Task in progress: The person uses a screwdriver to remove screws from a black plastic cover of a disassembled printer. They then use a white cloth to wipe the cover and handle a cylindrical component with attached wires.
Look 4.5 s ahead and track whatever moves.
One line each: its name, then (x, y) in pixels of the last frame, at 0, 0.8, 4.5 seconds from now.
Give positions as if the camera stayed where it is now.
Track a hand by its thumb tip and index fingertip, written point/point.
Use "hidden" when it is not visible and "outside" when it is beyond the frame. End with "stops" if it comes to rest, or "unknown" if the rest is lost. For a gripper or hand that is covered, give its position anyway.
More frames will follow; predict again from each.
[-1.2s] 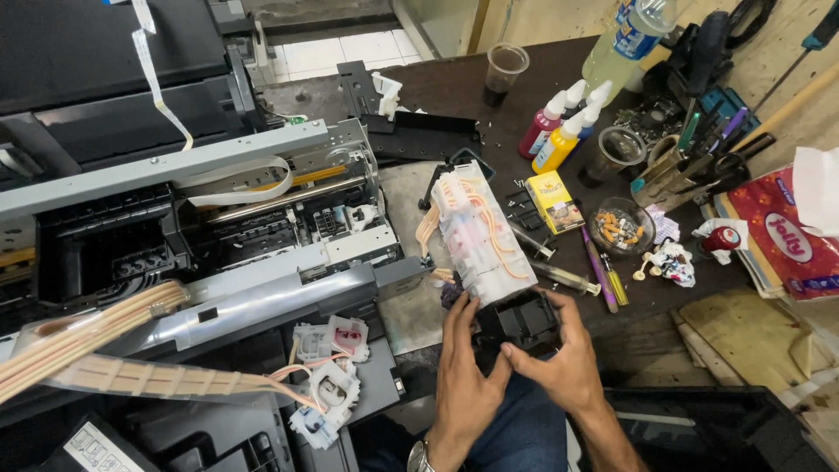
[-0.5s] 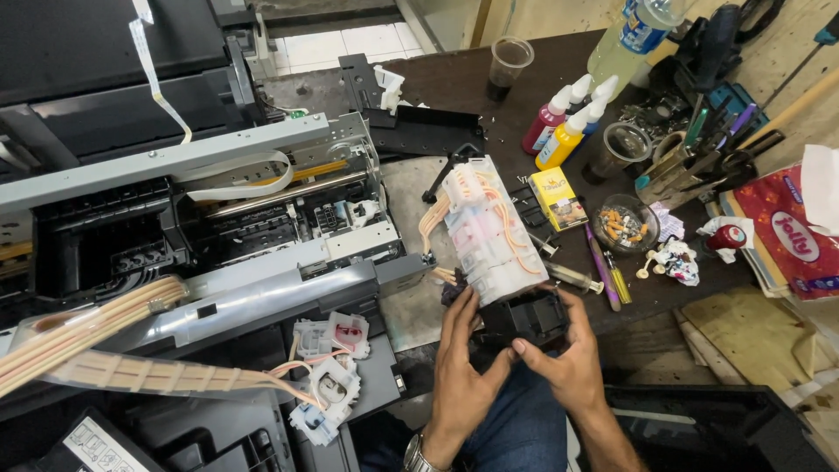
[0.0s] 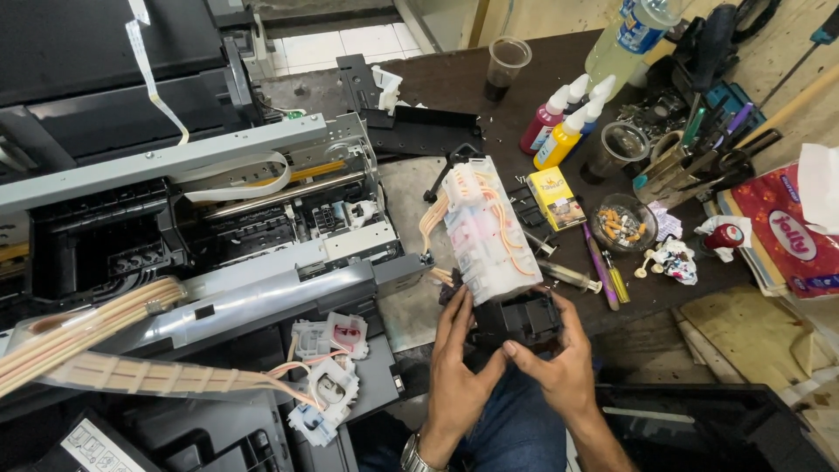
yellowish plastic syringe: (568, 275) (568, 275) (619, 295)
left hand: (506, 344)/(469, 289) (507, 345)/(466, 291) (476, 453)/(485, 448)
right hand: (509, 343)/(537, 290) (510, 344)/(537, 289) (625, 312)/(626, 294)

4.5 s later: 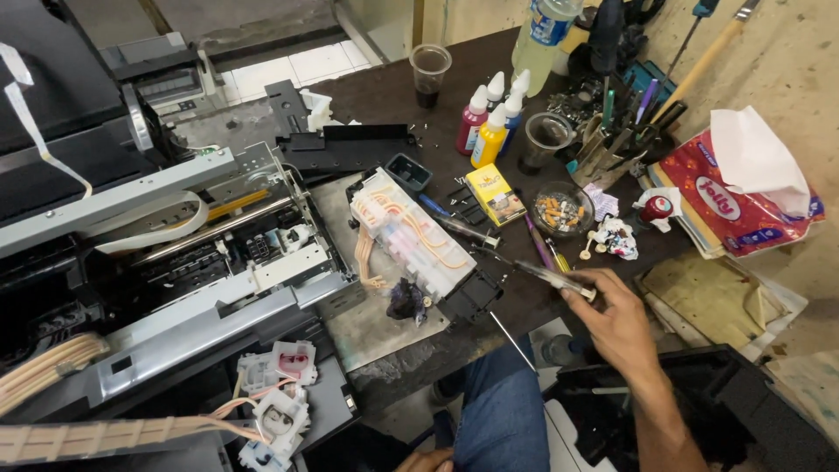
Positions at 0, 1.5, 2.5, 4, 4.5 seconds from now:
yellowish plastic syringe: (558, 281) (472, 388) (461, 383) stops
left hand: (450, 458)/(461, 451) (418, 329)/(417, 318) (419, 317)/(421, 309) (423, 311)/(424, 304) (426, 313)/(427, 306)
right hand: (567, 295)/(567, 278) (471, 401)/(484, 373) (452, 330)/(488, 255) (454, 325)/(478, 269) (454, 327)/(476, 271)

